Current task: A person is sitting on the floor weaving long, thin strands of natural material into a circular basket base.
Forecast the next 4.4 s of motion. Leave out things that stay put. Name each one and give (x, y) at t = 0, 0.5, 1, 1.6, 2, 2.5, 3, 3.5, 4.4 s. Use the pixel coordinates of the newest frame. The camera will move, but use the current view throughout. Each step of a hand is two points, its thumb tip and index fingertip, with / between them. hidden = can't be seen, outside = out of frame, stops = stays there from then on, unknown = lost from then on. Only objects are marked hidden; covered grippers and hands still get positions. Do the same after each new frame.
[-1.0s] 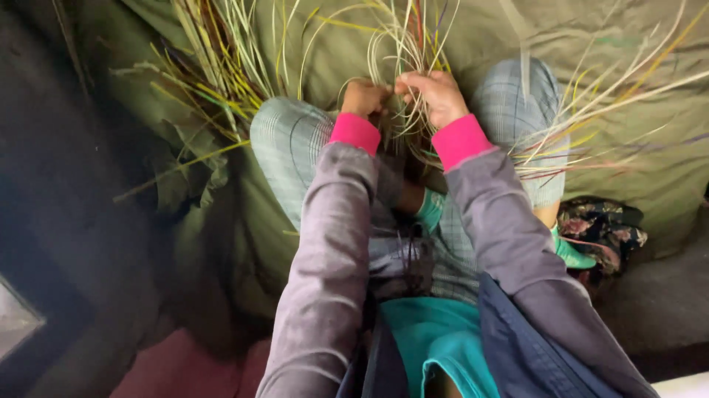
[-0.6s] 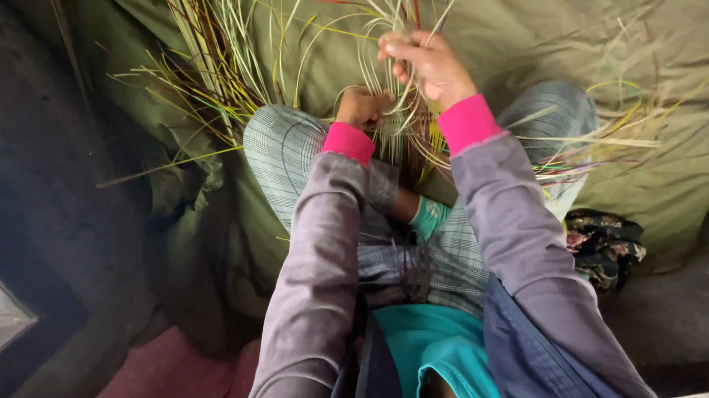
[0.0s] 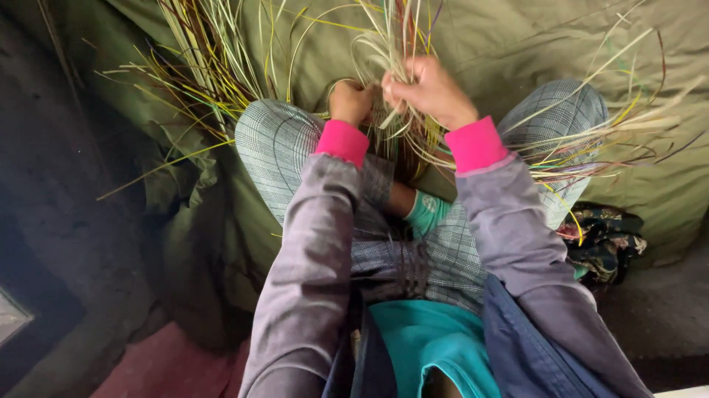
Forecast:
left hand: (375, 86)/(367, 101) (370, 98)/(355, 76) (384, 89)/(370, 81) (383, 86)/(368, 83) (384, 87)/(371, 87) (387, 94)/(378, 86) (386, 83)/(375, 85) (388, 87)/(371, 87) (390, 91)/(373, 90)
right hand: (390, 94)/(385, 91) (403, 114)/(395, 111) (401, 116)/(393, 114) (400, 100)/(401, 100) (401, 101)/(401, 94) (406, 78)/(404, 81) (400, 76)/(399, 67) (398, 90)/(400, 84) (399, 62)/(400, 57)

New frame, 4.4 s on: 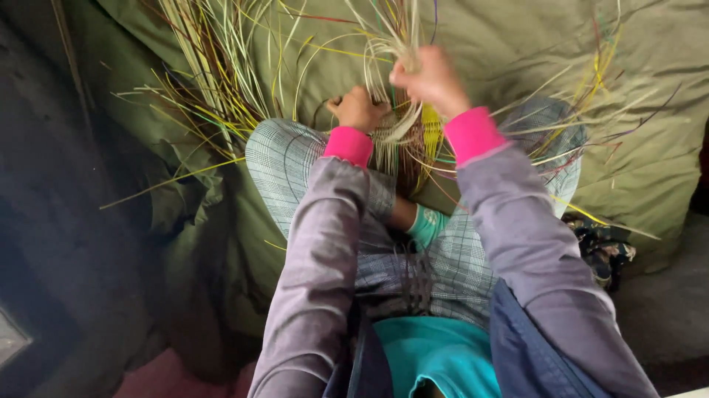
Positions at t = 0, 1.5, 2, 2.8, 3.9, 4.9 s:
left hand: (386, 107)/(370, 106) (388, 106)/(370, 101) (387, 115)/(392, 103) (389, 111)/(390, 101) (394, 108)/(394, 99) (398, 107)/(387, 102)
right hand: (394, 78)/(394, 74) (405, 97)/(406, 88) (409, 106)/(410, 112) (413, 129)/(417, 129) (415, 72)/(415, 70) (404, 127)/(419, 125)

